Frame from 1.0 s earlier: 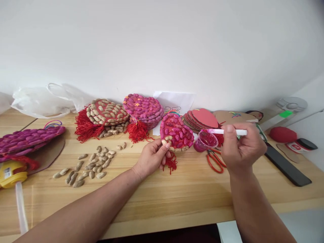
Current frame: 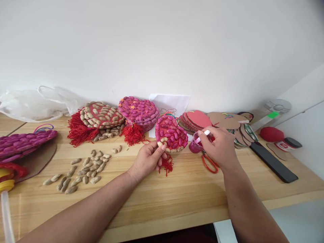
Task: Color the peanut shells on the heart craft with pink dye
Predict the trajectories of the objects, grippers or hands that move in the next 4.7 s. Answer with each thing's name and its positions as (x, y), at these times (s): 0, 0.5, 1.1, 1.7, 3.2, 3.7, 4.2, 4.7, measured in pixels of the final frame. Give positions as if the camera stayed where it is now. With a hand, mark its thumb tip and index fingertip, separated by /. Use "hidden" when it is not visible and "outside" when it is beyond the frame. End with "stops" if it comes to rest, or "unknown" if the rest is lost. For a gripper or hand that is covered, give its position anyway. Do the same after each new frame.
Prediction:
white brush pen with pink tip: (203, 136) (206, 139) (183, 147) (183, 148) (183, 147) (187, 144) (187, 145) (185, 146)
left hand: (169, 144)/(164, 153) (170, 146)/(166, 154) (172, 150)/(168, 156) stops
right hand: (200, 132)/(201, 136) (208, 138)/(206, 137) (184, 149)/(181, 146) (183, 150)/(180, 148) (185, 149)/(182, 147) (187, 145)/(185, 144) (187, 147)/(184, 144) (186, 148)/(184, 146)

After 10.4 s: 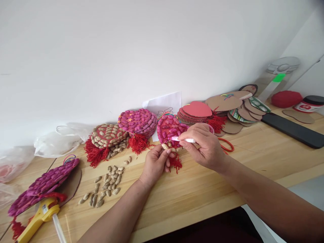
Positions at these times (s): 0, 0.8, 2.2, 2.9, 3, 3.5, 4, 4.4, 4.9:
white brush pen with pink tip: (182, 139) (182, 140) (209, 122) (182, 139) (182, 139) (183, 136) (182, 137) stops
right hand: (181, 141)/(180, 141) (181, 142)/(180, 142) (207, 116)/(208, 122) (182, 138)/(180, 140) (181, 139)/(180, 140) (183, 137)/(182, 137) (183, 137)/(181, 137) (180, 140)/(180, 141) (180, 139)/(180, 140)

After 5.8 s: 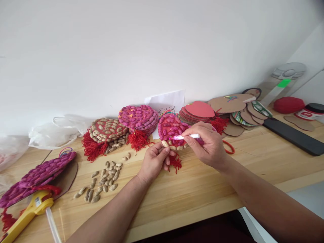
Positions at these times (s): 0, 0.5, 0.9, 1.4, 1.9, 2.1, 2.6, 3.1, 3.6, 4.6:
right hand: (184, 137)/(183, 137) (185, 138)/(183, 138) (185, 137)/(184, 139) (186, 136)/(185, 138) (187, 136)/(186, 137) (187, 135)/(186, 136) (188, 135)/(187, 136) (189, 133)/(188, 134) stops

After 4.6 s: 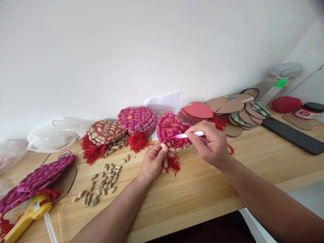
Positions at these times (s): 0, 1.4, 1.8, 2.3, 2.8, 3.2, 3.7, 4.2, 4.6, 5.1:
right hand: (190, 133)/(187, 135) (188, 135)/(187, 136) (187, 135)/(186, 136) stops

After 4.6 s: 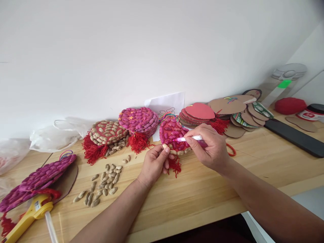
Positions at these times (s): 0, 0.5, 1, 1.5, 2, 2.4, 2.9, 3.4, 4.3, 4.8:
white brush pen with pink tip: (188, 138) (188, 138) (198, 132) (189, 134) (189, 137) (195, 135) (201, 133) (189, 141) (186, 142) (187, 144)
right hand: (189, 139)/(187, 140) (187, 138)/(185, 139) (197, 132)/(195, 132) (189, 136)/(186, 135) (188, 136)/(188, 138) (193, 135)/(192, 135) (201, 132)/(198, 134) (191, 140)/(188, 142) (187, 141)/(186, 143) (187, 143)/(185, 145)

